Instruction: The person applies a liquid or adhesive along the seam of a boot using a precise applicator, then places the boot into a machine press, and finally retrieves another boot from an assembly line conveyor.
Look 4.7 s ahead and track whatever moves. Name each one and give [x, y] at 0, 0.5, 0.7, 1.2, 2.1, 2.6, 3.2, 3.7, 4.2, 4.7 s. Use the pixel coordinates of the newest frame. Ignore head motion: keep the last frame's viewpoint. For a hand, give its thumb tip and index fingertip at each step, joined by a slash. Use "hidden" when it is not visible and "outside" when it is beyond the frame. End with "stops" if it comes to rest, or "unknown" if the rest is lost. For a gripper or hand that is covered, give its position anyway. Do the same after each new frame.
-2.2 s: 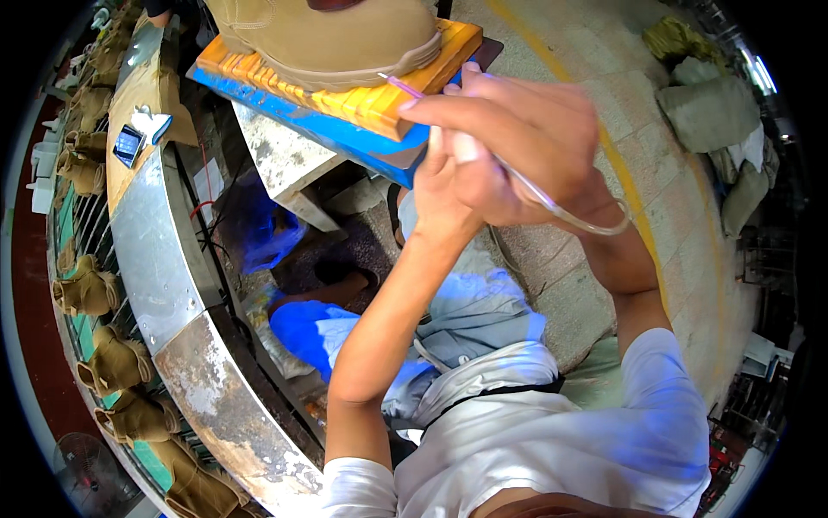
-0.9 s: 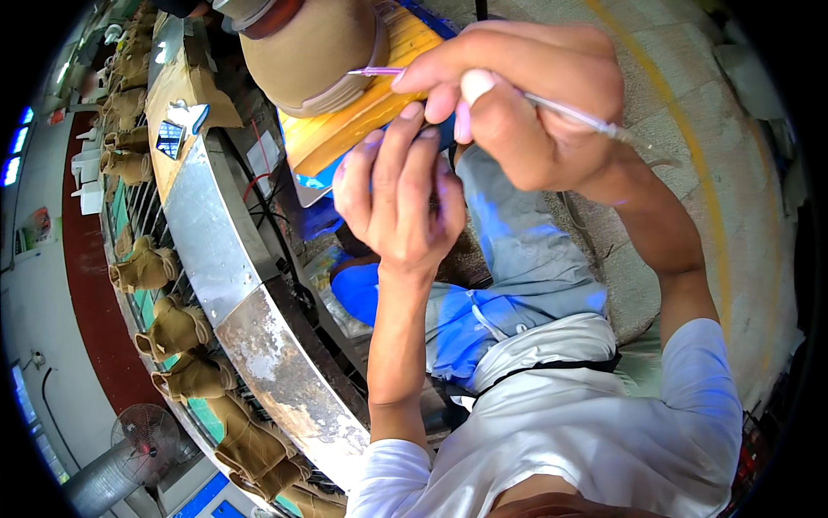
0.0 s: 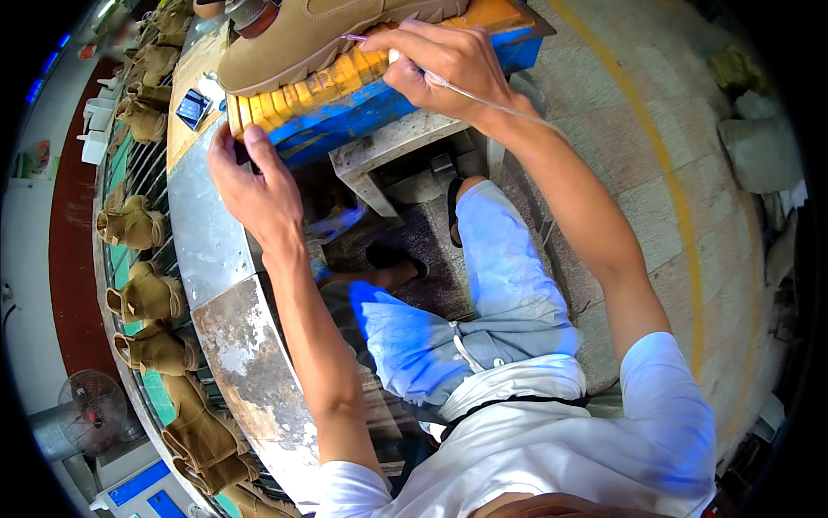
thin pen-like applicator: [430, 75] [480, 66] [515, 69] [527, 71] [429, 95] [468, 60] [611, 58] [475, 83] [462, 42] [455, 65]
tan suede boot: [323, 32] [333, 26] [342, 12] [363, 20] [295, 32] [295, 22] [336, 6] outside outside [277, 18]
tan rubber sole: [323, 62] [334, 52] [347, 39] [380, 50] [322, 74] [328, 57] [369, 45] [385, 75] [403, 53] [390, 36]
orange and blue rotating shoe fixture: [362, 88] [367, 78] [370, 71] [379, 83] [328, 115] [347, 91] [381, 79] [394, 113] [374, 85] [374, 85]
left hand: [256, 127]/[231, 126] [308, 118]/[226, 111] [289, 112]/[219, 101] [484, 163]/[484, 143] [240, 157]/[250, 137] [239, 140]/[246, 126] [231, 118]/[231, 101] [291, 83]/[272, 66] [133, 36]/[194, 6] [122, 45]/[158, 20]
right hand: [392, 59]/[369, 46] [445, 43]/[425, 29] [480, 42]/[462, 27] [470, 49]/[451, 39] [389, 68]/[372, 54] [429, 40]/[416, 18] [572, 31]/[546, 16] [433, 39]/[429, 11] [398, 66]/outside [385, 80]/[406, 6]

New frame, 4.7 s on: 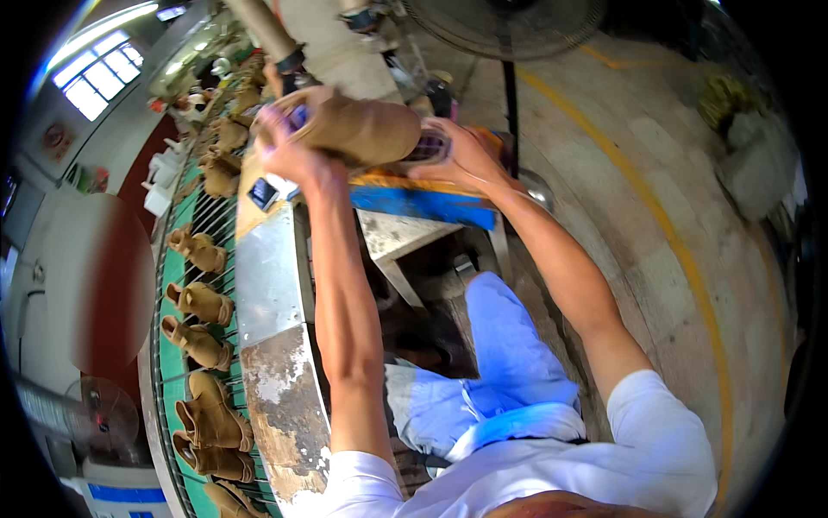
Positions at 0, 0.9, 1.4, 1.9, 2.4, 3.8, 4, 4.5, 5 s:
thin pen-like applicator: [459, 166] [496, 170] [487, 165] [465, 145] [474, 143] [550, 311] [574, 329] hidden hidden
tan suede boot: [349, 127] [260, 255] [217, 185] stops
tan rubber sole: [417, 146] [391, 154] [388, 167] [157, 214] hidden hidden hidden hidden hidden
tan suede boot: [201, 303] [201, 303] [201, 303] [201, 303] [195, 283] [456, 288] [496, 290] [526, 313] [523, 319]
left hand: [256, 112]/[278, 105] [280, 274]/[247, 269] [320, 183]/[351, 185] [133, 249]/[152, 239] [219, 273]/[200, 296] [398, 310]/[426, 277] [439, 309]/[471, 281] [474, 314]/[498, 301] [460, 304]/[454, 288]
right hand: [413, 177]/[427, 124] [442, 169]/[453, 118] [440, 178]/[455, 125] [437, 166]/[439, 140] [451, 159]/[447, 149] [497, 312]/[501, 264] [532, 319]/[542, 278] [556, 351]/[572, 316] [561, 368]/[577, 338]

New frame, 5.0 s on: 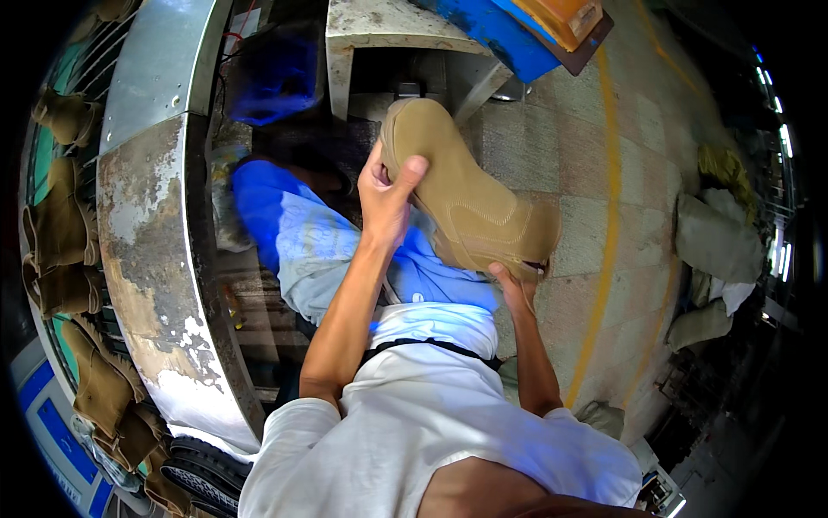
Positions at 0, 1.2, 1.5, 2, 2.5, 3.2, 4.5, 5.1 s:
thin pen-like applicator: hidden [636, 98] [577, 1] outside outside [653, 97] [659, 94] [581, 57]
tan suede boot: [468, 194] [489, 23] outside outside outside outside outside outside
orange and blue rotating shoe fixture: [530, 26] [530, 26] [530, 26] [530, 26] [530, 26] [409, 9] [418, 2] [381, 10]
left hand: [422, 155]/[414, 126] outside unknown
right hand: [485, 265]/[509, 239] [533, 163]/[583, 84] outside outside outside [652, 74]/[645, 36] [622, 46]/[617, 21] [546, 13]/outside

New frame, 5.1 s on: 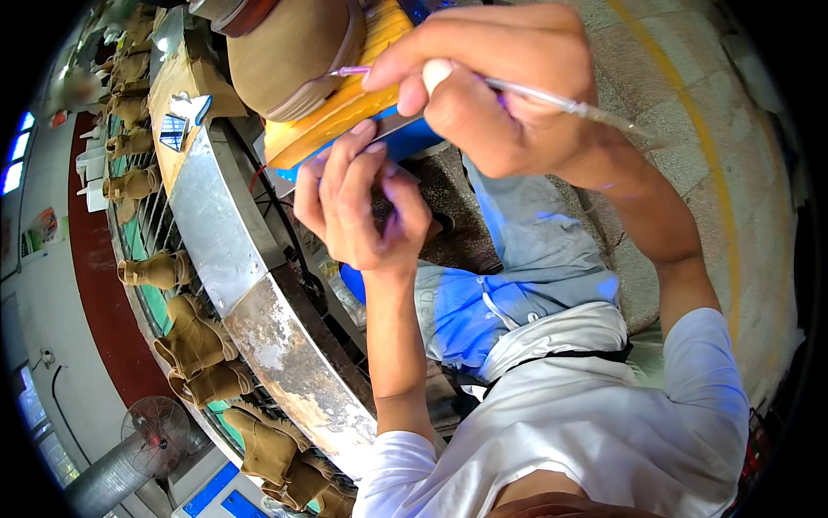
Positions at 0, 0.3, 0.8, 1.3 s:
thin pen-like applicator: [498, 84] [415, 104] [378, 24] [427, 4]
tan suede boot: [291, 54] [254, 80] [242, 35] [255, 26]
orange and blue rotating shoe fixture: [343, 110] [313, 126] [314, 65] [321, 50]
left hand: [379, 161]/[372, 143] [278, 184]/[266, 180] [226, 124]/[192, 142] [271, 111]/[189, 130]
right hand: [422, 78]/[394, 60] [346, 90]/[307, 95] [320, 22]/[297, 19] [375, 1]/outside

